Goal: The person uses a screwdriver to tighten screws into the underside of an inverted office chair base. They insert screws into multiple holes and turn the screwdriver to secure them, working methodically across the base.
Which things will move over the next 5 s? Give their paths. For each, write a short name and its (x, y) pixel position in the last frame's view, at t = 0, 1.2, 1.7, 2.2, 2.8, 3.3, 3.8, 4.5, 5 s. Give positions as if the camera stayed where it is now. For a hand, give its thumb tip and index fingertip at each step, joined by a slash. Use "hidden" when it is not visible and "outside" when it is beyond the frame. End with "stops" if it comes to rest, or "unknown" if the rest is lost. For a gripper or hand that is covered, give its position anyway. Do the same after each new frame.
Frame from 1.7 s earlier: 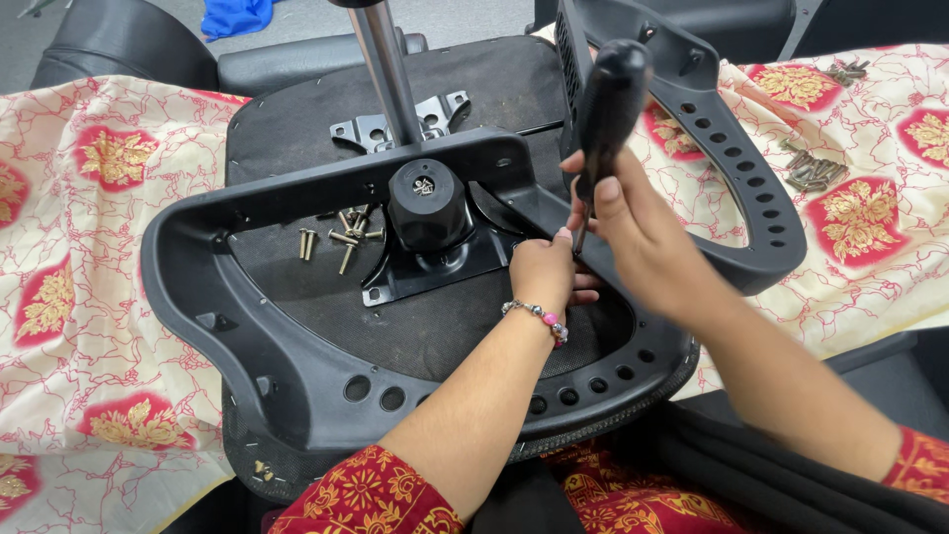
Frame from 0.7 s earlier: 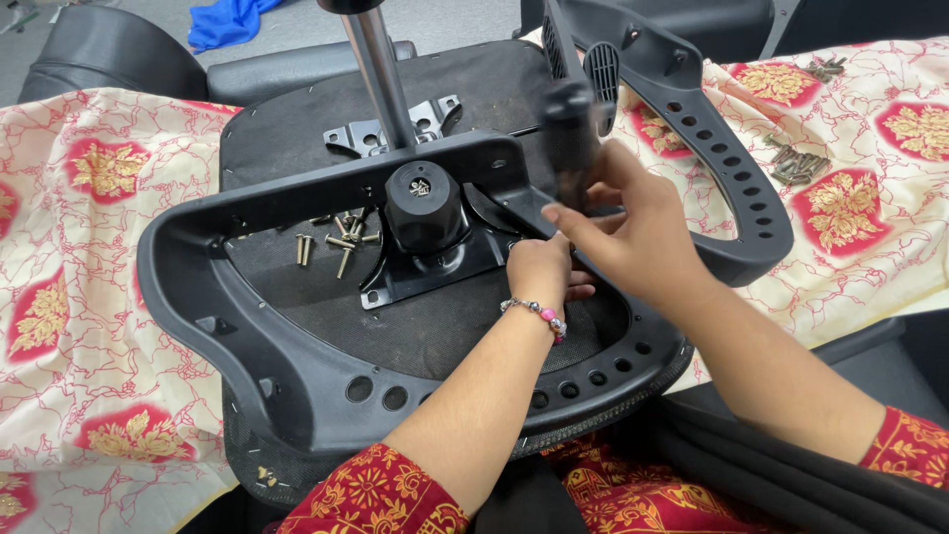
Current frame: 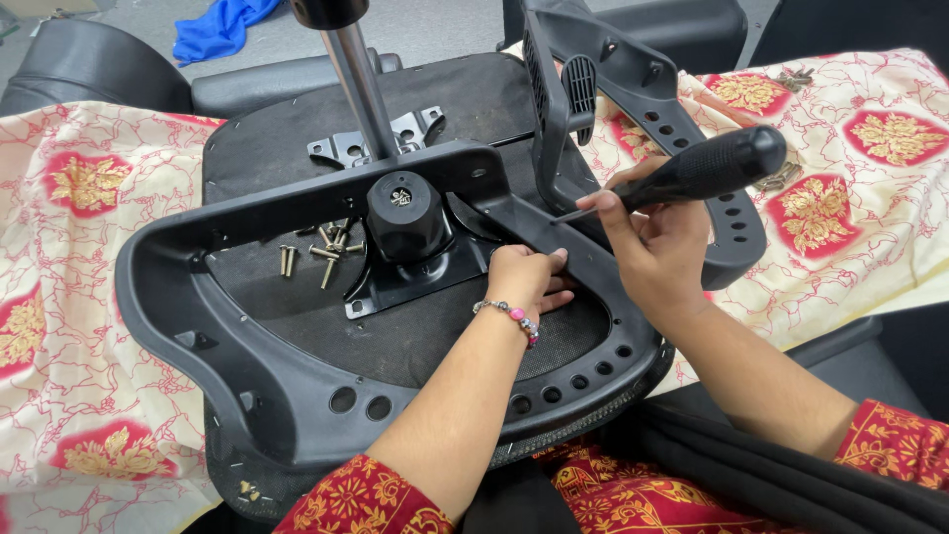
black-handled screwdriver: (667, 182) (614, 244) (541, 281) (531, 274) (537, 270) (533, 269) (547, 276) (624, 247) (608, 248)
left hand: (563, 250)/(565, 258) (457, 228)/(452, 236) (398, 222)/(360, 198) (409, 222)/(374, 195) (395, 199)/(390, 190) (397, 198)/(391, 199) (395, 204)/(387, 209) (426, 212)/(417, 217) (520, 243)/(518, 249)
right hand: (603, 196)/(619, 184) (553, 241)/(566, 210) (492, 286)/(499, 230) (487, 279)/(487, 234) (495, 274)/(493, 230) (497, 279)/(491, 233) (511, 281)/(505, 237) (589, 233)/(595, 197) (565, 234)/(574, 214)

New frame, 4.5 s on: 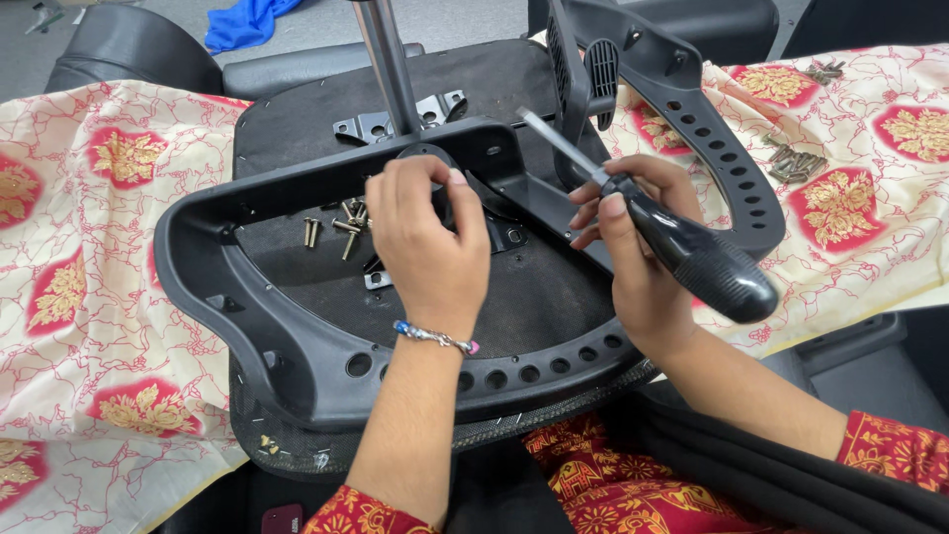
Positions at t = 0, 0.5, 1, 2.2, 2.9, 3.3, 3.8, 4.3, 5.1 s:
black-handled screwdriver: (644, 212) (628, 217) (589, 227) (591, 224) (603, 211) (600, 209) (604, 204) (564, 231) (380, 330)
left hand: (455, 177)/(447, 182) (542, 214)/(540, 222) (523, 228)/(535, 247) (127, 211)/(186, 207) (116, 234)/(205, 219) (192, 280)/(178, 297) (199, 390)/(271, 320) (354, 374)/(324, 334) (344, 371)/(332, 340)
right hand: (610, 197)/(617, 166) (586, 203)/(596, 185) (534, 242)/(562, 202) (537, 243)/(566, 198) (549, 227)/(578, 184) (548, 226)/(575, 184) (550, 218)/(580, 181) (507, 249)/(531, 200) (361, 365)/(352, 326)

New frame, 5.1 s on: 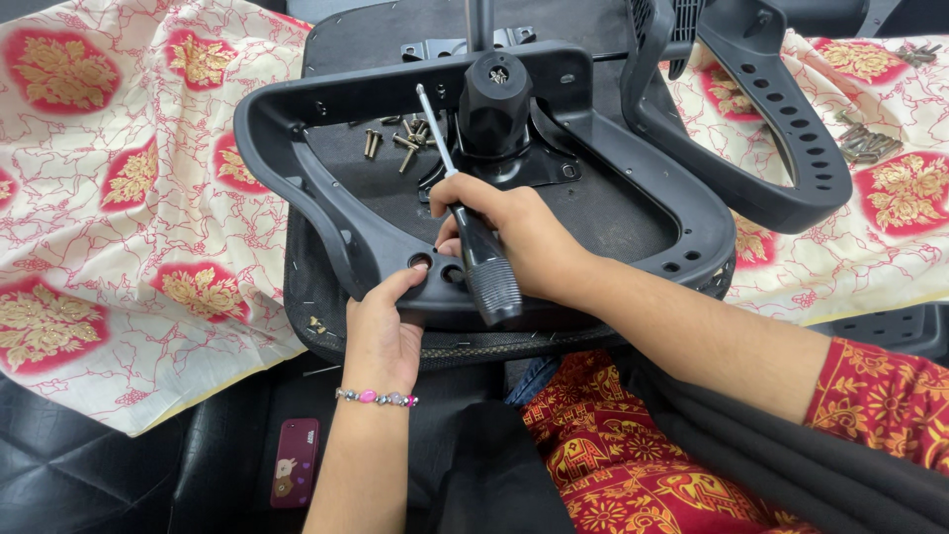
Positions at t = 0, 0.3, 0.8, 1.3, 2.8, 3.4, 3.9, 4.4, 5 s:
black-handled screwdriver: (464, 220) (448, 218) (443, 218) (440, 219) (438, 209) (439, 210) (441, 205) (501, 141) (529, 128)
right hand: (443, 249)/(441, 212) (449, 250)/(425, 216) (443, 255)/(420, 213) (434, 259)/(421, 219) (425, 251)/(422, 208) (433, 256)/(420, 209) (428, 237)/(425, 203) (463, 152)/(452, 145) (513, 133)/(498, 150)

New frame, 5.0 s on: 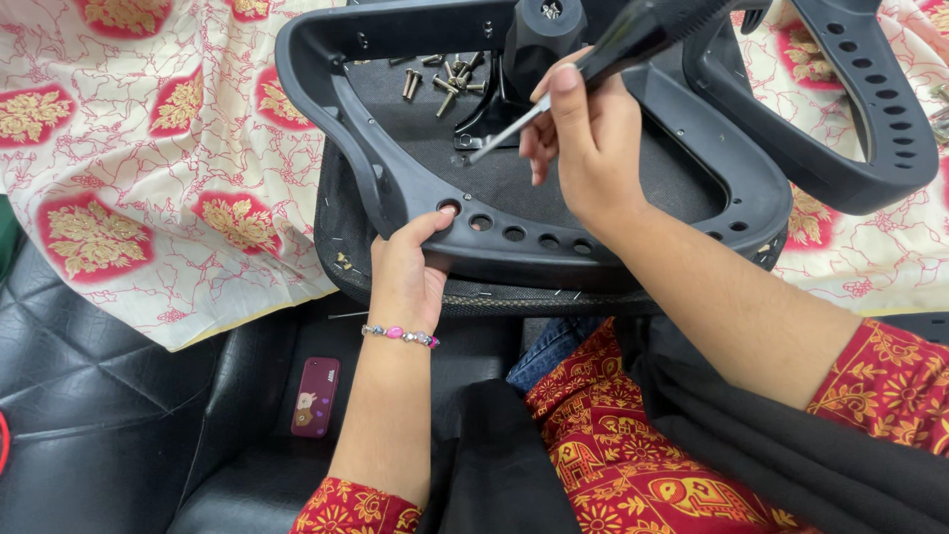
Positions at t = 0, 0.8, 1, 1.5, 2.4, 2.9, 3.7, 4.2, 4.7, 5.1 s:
black-handled screwdriver: (586, 70) (561, 74) (554, 83) (525, 96) (494, 80) (492, 109) (473, 67) (518, 71) (480, 70) (494, 78)
right hand: (568, 73)/(549, 95) (525, 94)/(524, 120) (519, 98)/(522, 116) (485, 126)/(491, 134) (481, 128)/(458, 106) (448, 130)/(476, 141) (466, 98)/(443, 103) (474, 93)/(485, 94) (460, 121)/(452, 125) (455, 120)/(473, 109)

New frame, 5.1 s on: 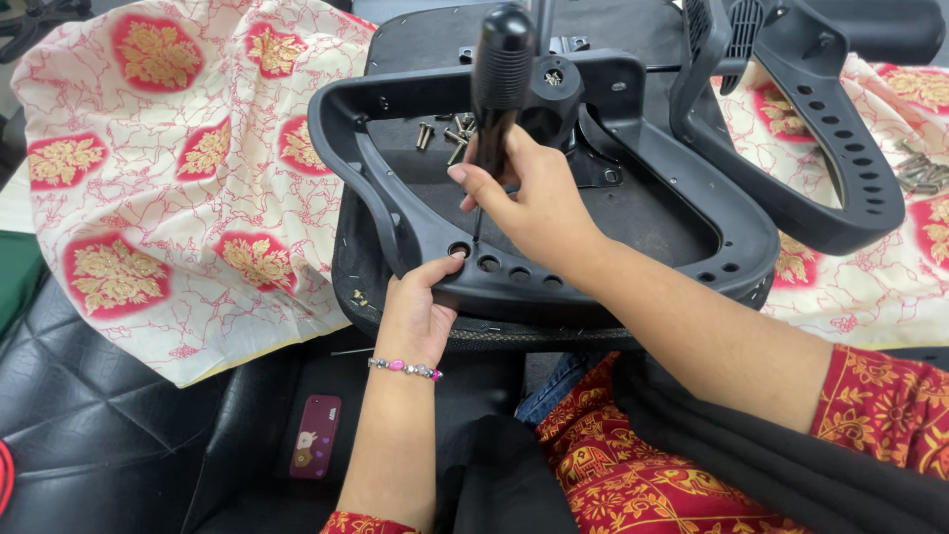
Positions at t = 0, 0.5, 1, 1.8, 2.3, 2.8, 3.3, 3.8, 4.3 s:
black-handled screwdriver: (492, 136) (482, 118) (474, 156) (481, 136) (472, 127) (494, 143) (492, 134) (494, 147) (513, 141)
right hand: (457, 173)/(473, 162) (470, 158)/(451, 148) (440, 177)/(465, 155) (465, 179)/(470, 147) (482, 141)/(448, 148) (464, 180)/(482, 151) (479, 157)/(458, 162) (473, 189)/(477, 164) (465, 166)/(468, 144)

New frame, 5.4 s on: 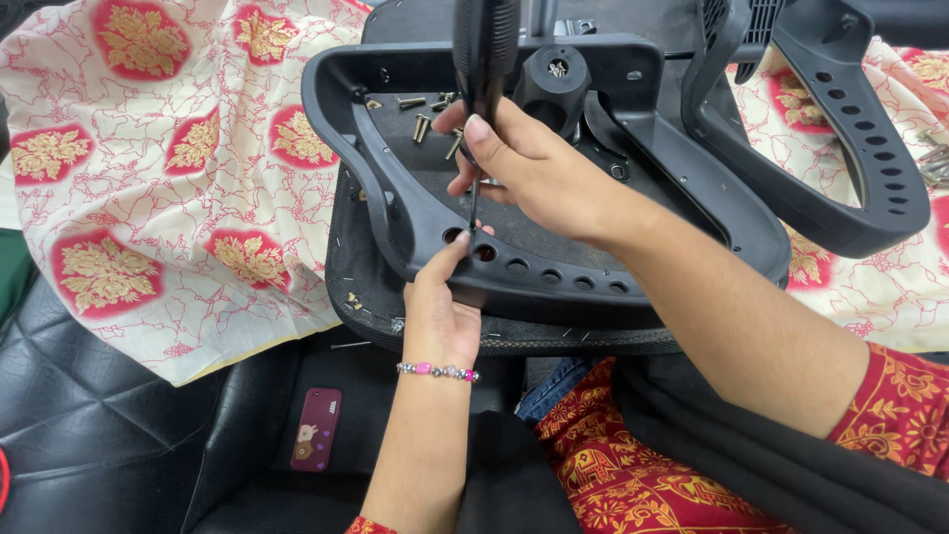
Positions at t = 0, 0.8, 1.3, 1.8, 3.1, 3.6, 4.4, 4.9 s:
black-handled screwdriver: (480, 104) (488, 119) (482, 109) (493, 131) (492, 111) (479, 120) (486, 139) (504, 116)
right hand: (471, 128)/(444, 135) (449, 137)/(471, 131) (471, 137)/(446, 137) (449, 162)/(473, 147) (459, 150)/(477, 131) (461, 145)/(443, 136) (453, 182)/(475, 138) (458, 142)/(470, 125)

